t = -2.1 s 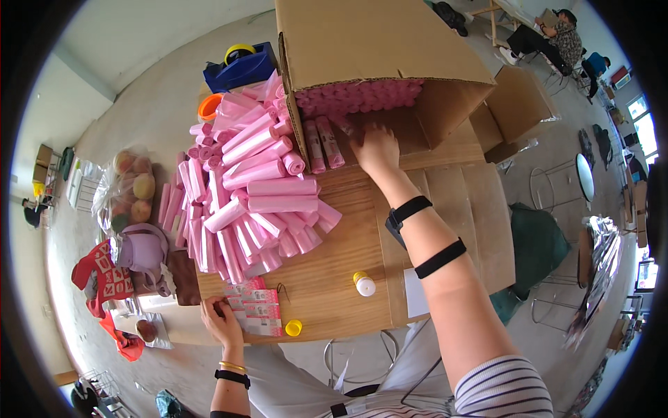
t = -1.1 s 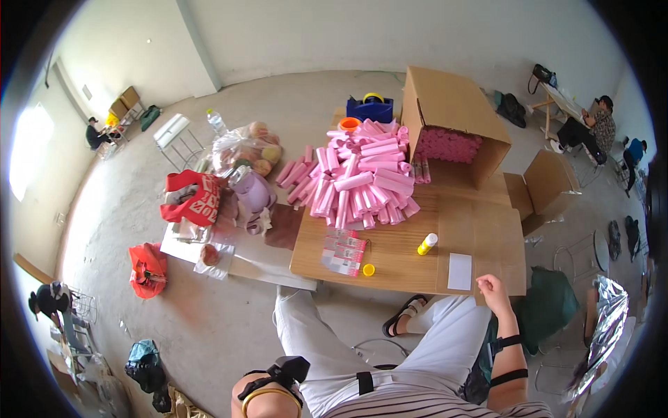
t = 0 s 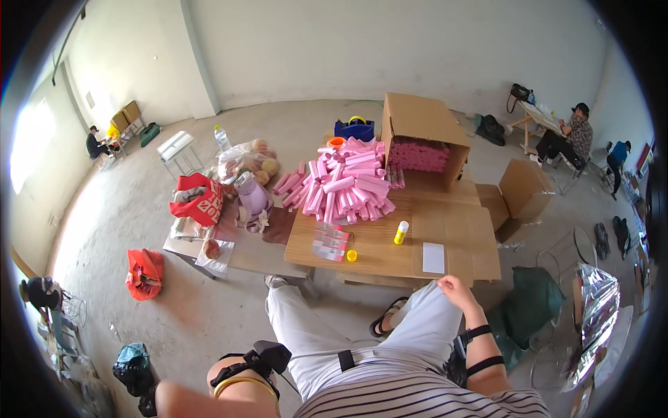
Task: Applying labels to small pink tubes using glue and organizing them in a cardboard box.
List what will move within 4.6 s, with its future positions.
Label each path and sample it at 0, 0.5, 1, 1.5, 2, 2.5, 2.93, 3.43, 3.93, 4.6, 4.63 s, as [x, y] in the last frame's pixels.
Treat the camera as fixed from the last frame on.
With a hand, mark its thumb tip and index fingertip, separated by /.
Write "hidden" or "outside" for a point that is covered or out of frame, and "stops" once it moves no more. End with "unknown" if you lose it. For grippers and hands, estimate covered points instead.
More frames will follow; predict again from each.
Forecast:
pink tube: hidden hidden hidden hidden [323, 204] [368, 233] [387, 264] [397, 275] [412, 271] [421, 280] [421, 280]
right hand: [438, 283]/[438, 284] [446, 292]/[446, 292] [441, 295]/[441, 296] [434, 288]/[435, 288] [423, 288]/[423, 285] [395, 256]/[394, 240] [413, 261]/[400, 255] [427, 261]/[414, 266] [435, 274]/[425, 267] [438, 288]/[437, 277] [440, 287]/[438, 275]

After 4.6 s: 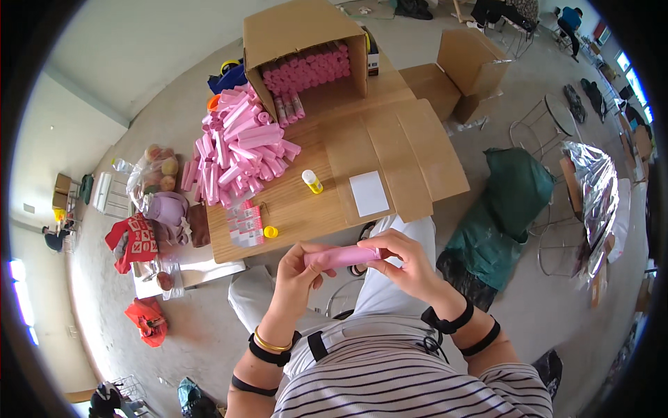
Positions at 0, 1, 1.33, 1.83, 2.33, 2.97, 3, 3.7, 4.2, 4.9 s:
pink tube: [341, 257] [404, 186] [376, 175] [389, 172] [391, 171] [404, 164] [403, 164] [344, 217] [302, 273] [290, 289]
white-backed paper label: [368, 193] [368, 193] [368, 189] [370, 188] [368, 186] [364, 181] [362, 182] [319, 213] [270, 268] [257, 276]
left hand: [326, 259]/[324, 252] [357, 215]/[358, 214] [359, 201]/[361, 206] [362, 195]/[360, 198] [358, 193]/[356, 193] [359, 195]/[359, 191] [359, 196]/[358, 192] [324, 240]/[305, 207] [305, 309]/[288, 261] [272, 294]/[272, 268]
right hand: [371, 259]/[364, 243] [424, 196]/[419, 189] [400, 181]/[394, 177] [409, 182]/[404, 176] [411, 181]/[407, 176] [419, 181]/[413, 176] [419, 182]/[413, 176] [387, 216]/[373, 201] [351, 244]/[334, 253] [328, 293]/[325, 271]

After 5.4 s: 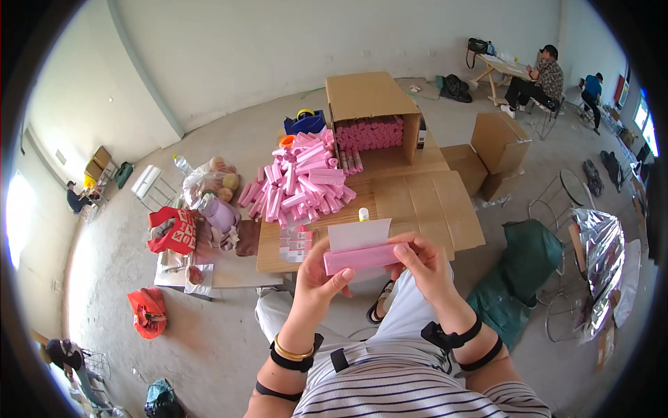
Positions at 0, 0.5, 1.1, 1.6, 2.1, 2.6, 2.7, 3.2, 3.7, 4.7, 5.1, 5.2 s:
pink tube: [362, 258] [361, 261] [350, 263] [347, 262] [359, 273] [358, 280] [359, 280] [356, 284] [359, 295] [367, 299] stops
white-backed paper label: [359, 239] [361, 242] [350, 251] [345, 257] [359, 274] [358, 281] [359, 281] [356, 284] [359, 296] [367, 300] stops
left hand: [351, 267]/[334, 231] [360, 288]/[352, 258] [357, 271]/[354, 261] [342, 261]/[342, 260] [344, 277]/[344, 268] [341, 281]/[344, 275] [339, 282]/[344, 275] [334, 288]/[339, 283] [338, 297]/[341, 295] [352, 310]/[356, 303] [359, 319]/[358, 307] [356, 314]/[353, 304]
right hand: [398, 248]/[388, 244] [398, 245]/[387, 248] [386, 251]/[375, 251] [372, 265]/[365, 243] [375, 270]/[372, 262] [376, 275]/[369, 268] [375, 275]/[369, 270] [374, 286]/[364, 278] [376, 297]/[370, 288] [391, 302]/[381, 297] stops

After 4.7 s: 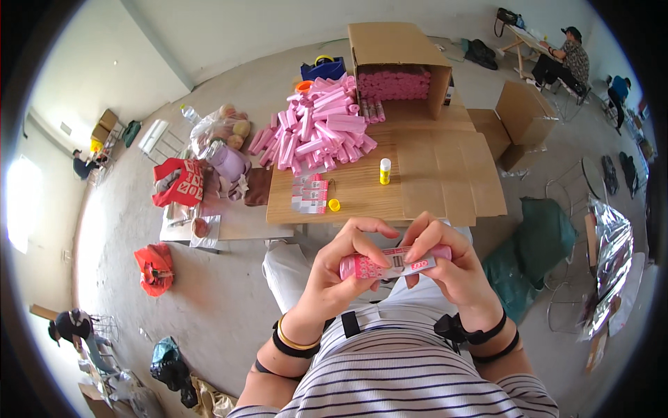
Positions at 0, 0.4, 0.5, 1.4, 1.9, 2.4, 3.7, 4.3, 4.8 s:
pink tube: [395, 262] [393, 265] [390, 263] [390, 259] [380, 256] [366, 213] [358, 215] [364, 234] [342, 213]
white-backed paper label: [395, 263] [393, 265] [390, 263] [390, 259] [380, 257] [366, 213] [358, 215] [364, 234] [342, 213]
yellow and white glue stick: [385, 171] [385, 171] [385, 171] [385, 171] [385, 171] [385, 171] [387, 213] [435, 165] [381, 247]
left hand: [377, 275]/[382, 267] [383, 285]/[384, 271] [380, 279]/[378, 268] [379, 263]/[374, 253] [369, 259]/[355, 249] [349, 208]/[344, 201] [337, 209]/[364, 200] [339, 223]/[379, 224] [320, 209]/[346, 195]
right hand: [421, 267]/[412, 262] [422, 263]/[413, 261] [418, 266]/[410, 261] [405, 273]/[408, 252] [391, 270]/[386, 246] [374, 233]/[390, 212] [366, 226]/[361, 194] [400, 180]/[405, 156] [354, 254]/[357, 224]

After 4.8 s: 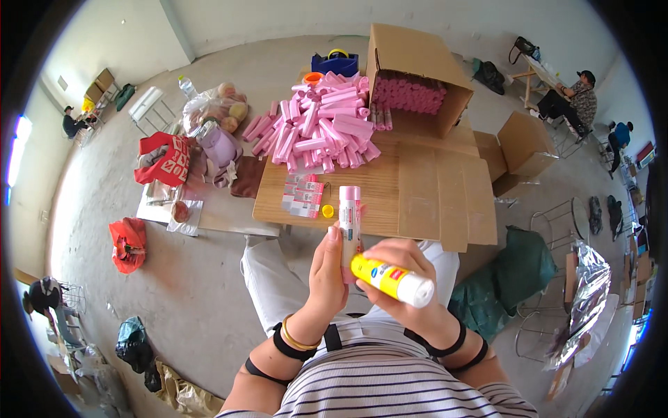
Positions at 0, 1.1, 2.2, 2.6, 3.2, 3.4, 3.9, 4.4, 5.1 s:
pink tube: [350, 232] [292, 181] [465, 178] [431, 172] [432, 143] [411, 130] [405, 123] [396, 118] [396, 118]
white-backed paper label: [350, 232] hidden [464, 180] [432, 168] [432, 144] [411, 131] [404, 125] [396, 118] [396, 118]
yellow and white glue stick: [392, 280] [370, 194] [371, 185] stops
left hand: [328, 226]/[355, 211] [303, 191]/[302, 180] [355, 227]/[357, 222] unknown
right hand: [361, 282]/[371, 253] [364, 198]/[370, 192] [473, 171]/[462, 164] [442, 161]/[419, 172] [429, 138]/[427, 149] [410, 126]/[409, 134] [400, 127]/[402, 115] [428, 161]/[423, 159] [388, 243]/[383, 243]

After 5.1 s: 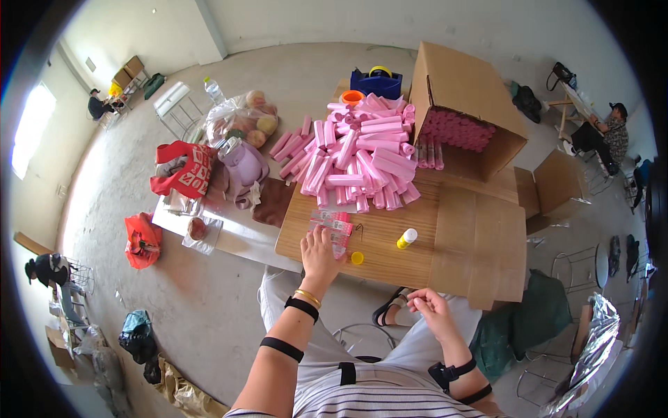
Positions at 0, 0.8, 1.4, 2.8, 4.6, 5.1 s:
yellow glue cap: [357, 258] [357, 258] [358, 257] [382, 256] stops
bunch of printed paper labels: [334, 241] [336, 238] [339, 251] [397, 326] [429, 387] [432, 391]
left hand: [345, 253]/[326, 230] [339, 254]/[330, 238] [335, 258]/[334, 246] [369, 308]/[382, 289] [416, 359]/[424, 338] [419, 362]/[425, 333]
right hand: [415, 300]/[410, 298] [379, 301]/[377, 297] [362, 264]/[362, 248] [411, 311]/[411, 294] [447, 347]/[452, 341] [450, 347]/[454, 339]

